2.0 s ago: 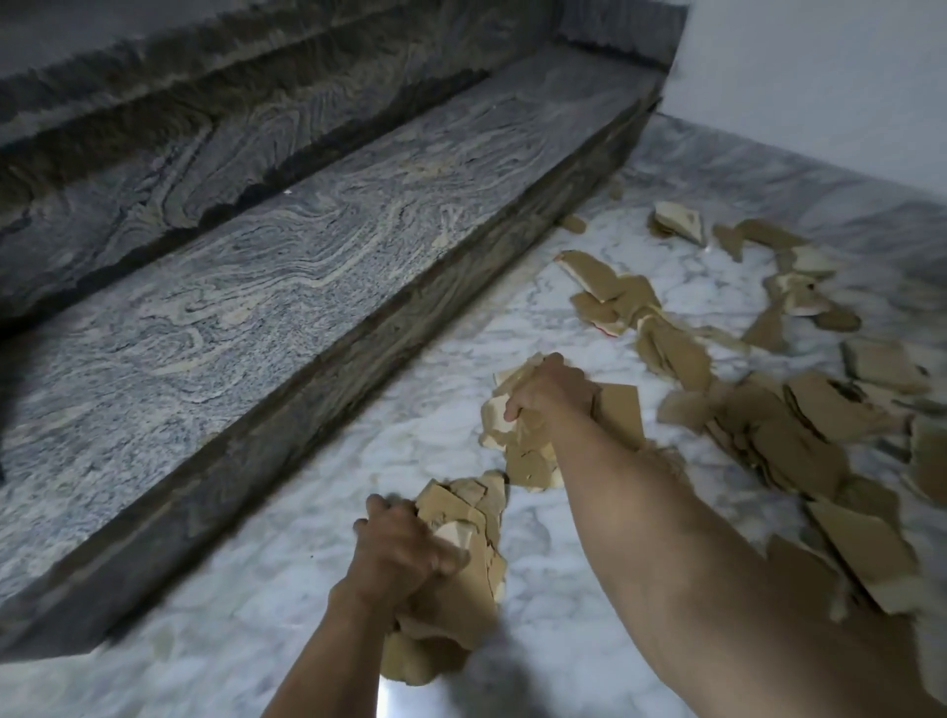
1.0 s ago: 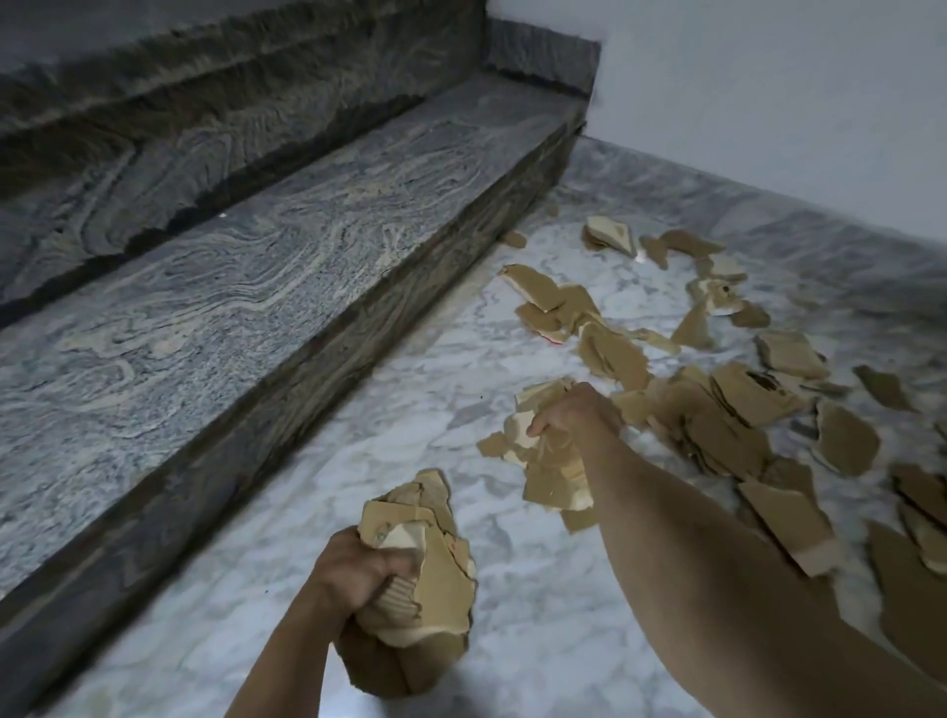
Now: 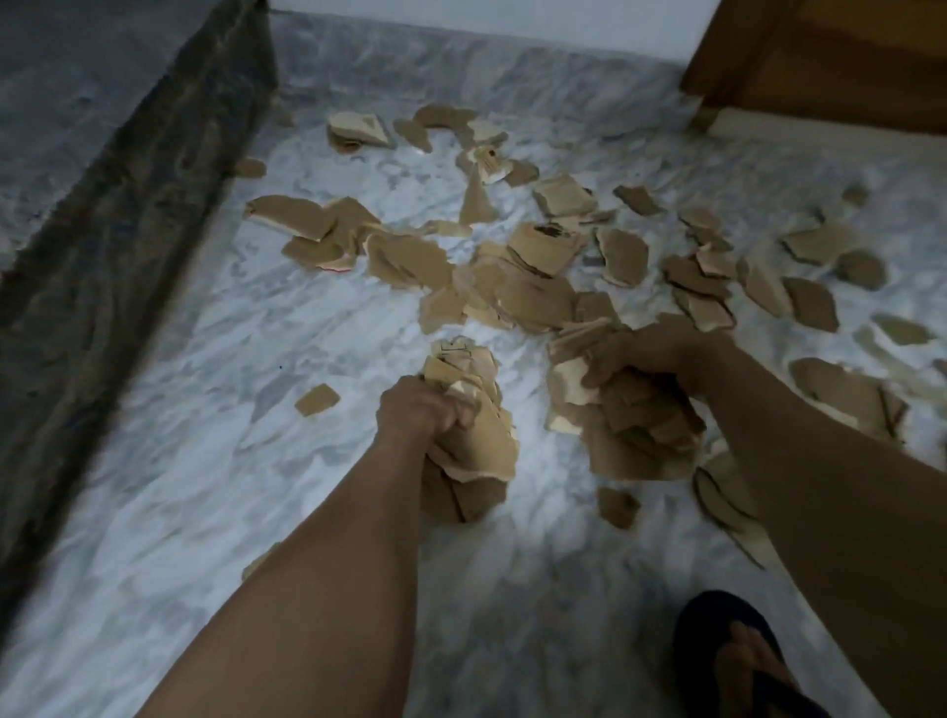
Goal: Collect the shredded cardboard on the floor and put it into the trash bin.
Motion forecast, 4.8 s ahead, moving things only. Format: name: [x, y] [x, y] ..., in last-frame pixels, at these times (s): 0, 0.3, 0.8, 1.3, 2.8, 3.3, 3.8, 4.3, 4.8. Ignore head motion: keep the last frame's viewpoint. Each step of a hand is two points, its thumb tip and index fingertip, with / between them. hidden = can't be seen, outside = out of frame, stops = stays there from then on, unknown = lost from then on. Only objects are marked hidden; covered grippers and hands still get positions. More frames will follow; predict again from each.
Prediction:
bundle of torn cardboard pieces: [468, 432] [485, 446] [299, 537] [353, 582] hidden hidden hidden hidden hidden
bundle of torn cardboard pieces: [621, 403] [630, 435] [598, 433] [565, 451] hidden hidden hidden hidden hidden
left hand: [470, 415]/[443, 410] [489, 439]/[465, 425] [304, 542]/[303, 502] [370, 581]/[349, 563] unknown
right hand: [598, 360]/[616, 355] [598, 403]/[600, 385] [566, 424]/[573, 402] [534, 452]/[576, 425] unknown

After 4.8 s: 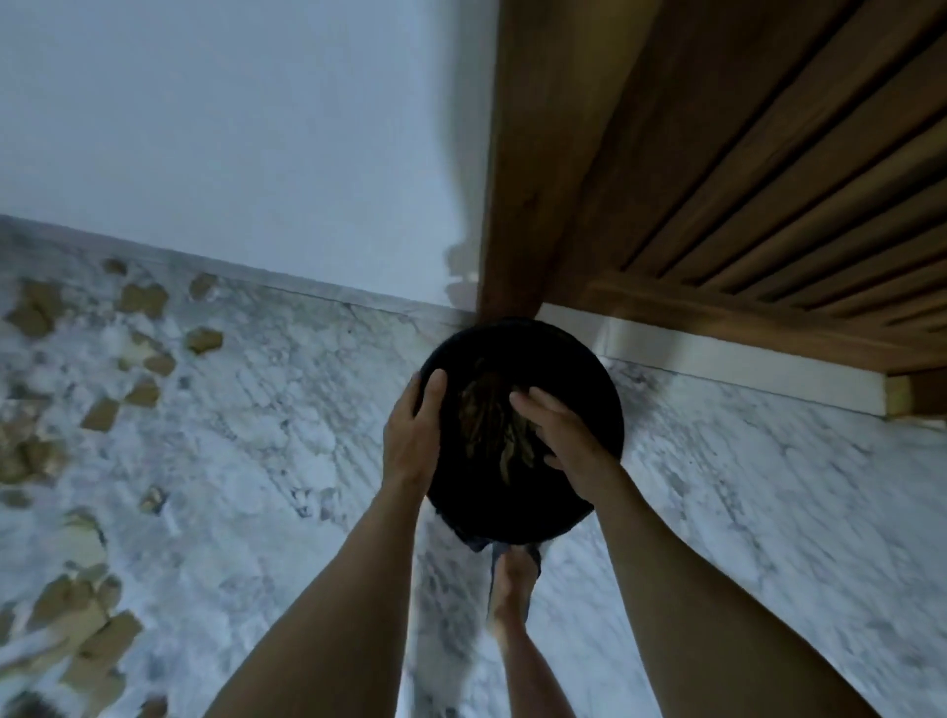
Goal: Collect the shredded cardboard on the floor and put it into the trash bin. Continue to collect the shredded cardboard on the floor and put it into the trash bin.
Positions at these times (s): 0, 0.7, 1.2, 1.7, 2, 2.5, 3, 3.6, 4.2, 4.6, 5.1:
bunch of brown cardboard scraps: hidden hidden outside outside [80, 700] [88, 704] [114, 662] [114, 680] [113, 674] [167, 655] [161, 668]
left hand: [440, 369]/[431, 365] outside outside outside outside outside outside outside outside outside outside
right hand: [514, 389]/[524, 385] outside outside outside [71, 707]/[58, 689] [86, 712]/[51, 705] [96, 688]/[88, 630] [97, 708]/[103, 647] [101, 700]/[103, 646] [152, 668]/[166, 612] [157, 663]/[157, 636]

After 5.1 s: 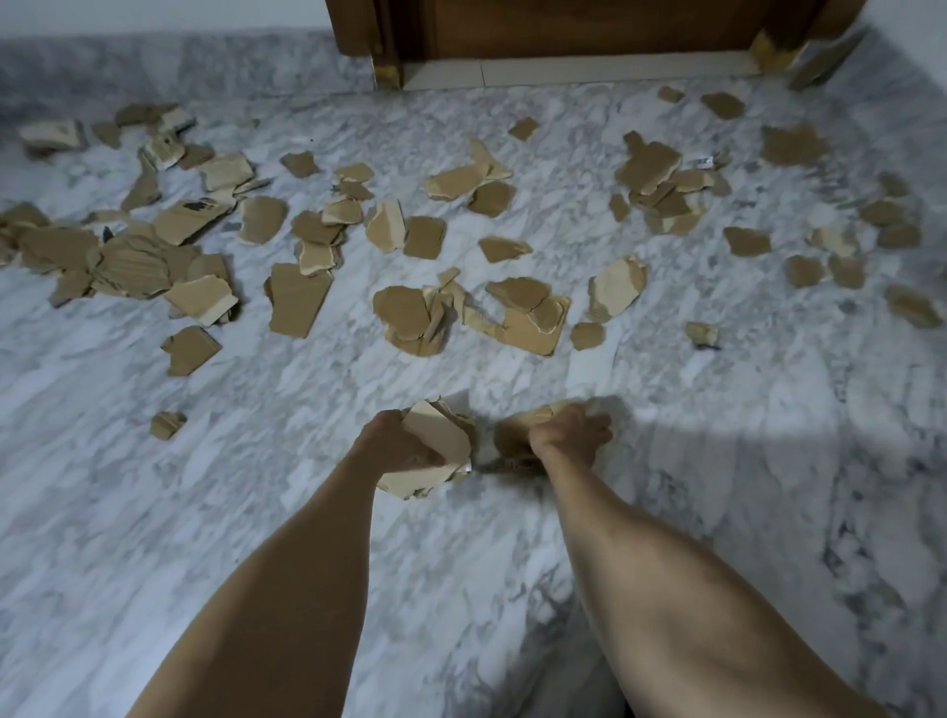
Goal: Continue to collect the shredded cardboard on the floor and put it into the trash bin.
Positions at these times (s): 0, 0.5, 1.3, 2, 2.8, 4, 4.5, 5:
stack of cardboard scraps with pale top piece: [428, 449] [434, 330] [447, 318] [545, 327] [502, 303] [698, 255] [776, 225] [747, 262]
bunch of brown cardboard scraps: [533, 437] [538, 327] [508, 310] [599, 289] [622, 276] [831, 256] [879, 258] [812, 279]
left hand: [448, 461]/[415, 430] [456, 341]/[429, 317] [461, 324]/[434, 299] [567, 327]/[538, 299] [520, 303]/[511, 291] [728, 259]/[691, 248] [795, 226]/[768, 215] [766, 266]/[735, 233]
right hand: [547, 432]/[569, 415] [542, 325]/[565, 309] [517, 302]/[544, 282] [591, 280]/[631, 268] [616, 271]/[634, 273] [835, 237]/[849, 237] [884, 227]/[894, 262] [800, 261]/[863, 266]

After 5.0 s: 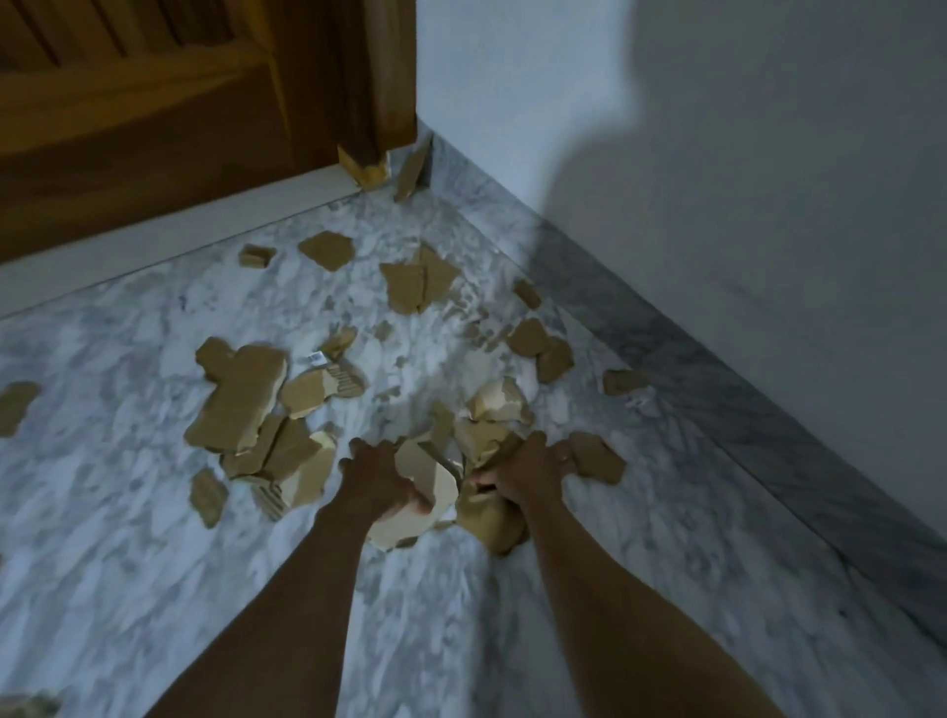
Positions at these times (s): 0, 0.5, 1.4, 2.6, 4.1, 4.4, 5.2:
stack of cardboard scraps with pale top piece: [416, 490] [459, 431] [509, 417] [435, 394] [413, 387] [388, 386] [438, 374]
bunch of brown cardboard scraps: [493, 481] [581, 451] [612, 418] [532, 382] [557, 373] [520, 328] [498, 359]
left hand: [432, 504]/[389, 446] [481, 439]/[473, 413] [529, 430]/[502, 385] [455, 397]/[448, 375] [434, 380]/[422, 365] [410, 371]/[395, 356] [459, 368]/[444, 354]
right hand: [468, 472]/[535, 432] [573, 435]/[595, 421] [598, 413]/[623, 374] [509, 373]/[559, 326] [541, 361]/[547, 351] [511, 318]/[528, 310] [481, 371]/[487, 356]

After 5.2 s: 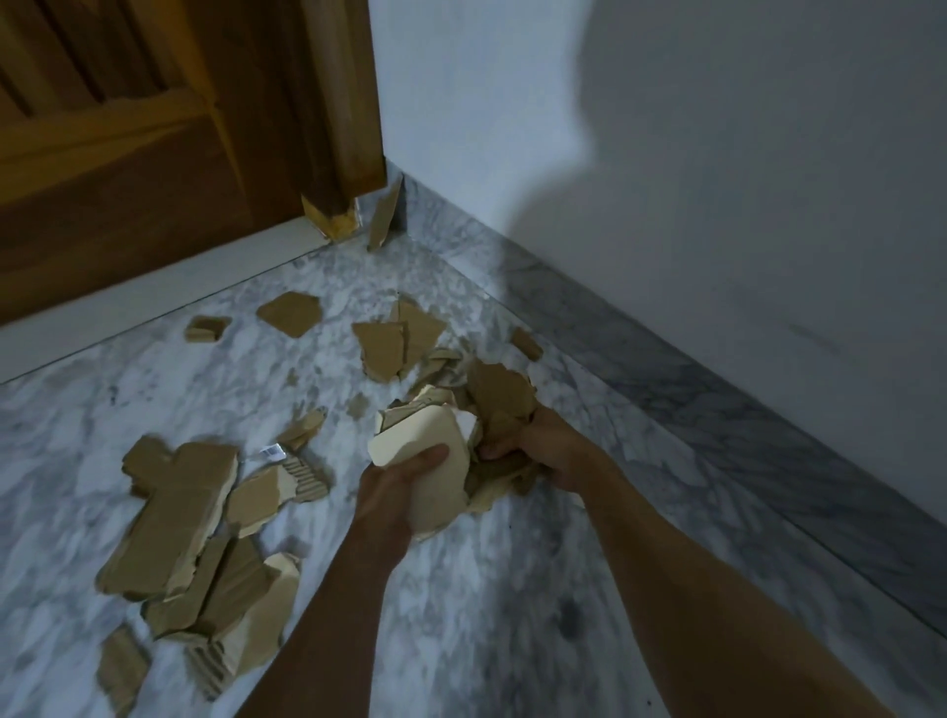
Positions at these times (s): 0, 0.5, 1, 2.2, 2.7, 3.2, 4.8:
stack of cardboard scraps with pale top piece: [425, 462] [366, 448] [368, 454] [356, 463] [356, 463] [358, 457] [319, 333]
bunch of brown cardboard scraps: [499, 432] [465, 420] [456, 421] [469, 434] [499, 360] [499, 377] [451, 260]
left hand: [450, 453]/[431, 432] [394, 426]/[363, 414] [392, 436]/[364, 417] [380, 451]/[365, 426] [374, 448]/[362, 425] [381, 440]/[370, 415] [344, 310]/[319, 323]
right hand: [479, 450]/[485, 428] [466, 434]/[466, 388] [459, 420]/[479, 393] [471, 458]/[462, 376] [497, 383]/[494, 362] [480, 385]/[506, 353] [430, 239]/[446, 244]

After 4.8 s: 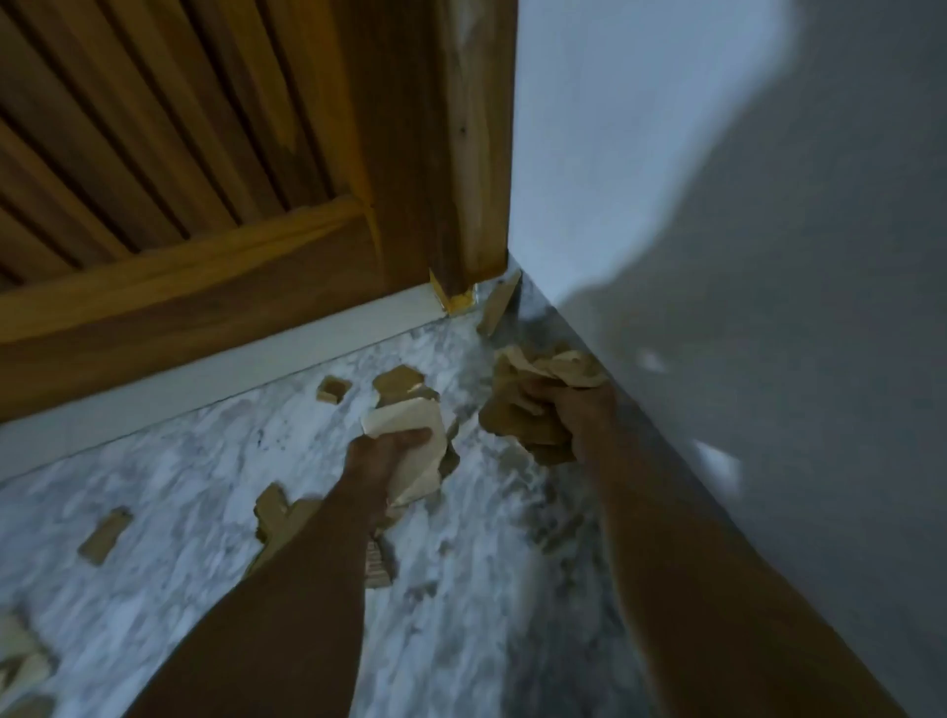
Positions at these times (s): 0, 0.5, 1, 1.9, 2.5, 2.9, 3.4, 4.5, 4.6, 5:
stack of cardboard scraps with pale top piece: [408, 447] [416, 412] [422, 386] [290, 605] [311, 675] [300, 664] [251, 665] [289, 502] [283, 504] [240, 579]
bunch of brown cardboard scraps: [539, 400] [509, 362] [488, 334] [374, 505] [358, 572] [366, 559] [418, 457] [320, 405] [320, 407] [330, 421]

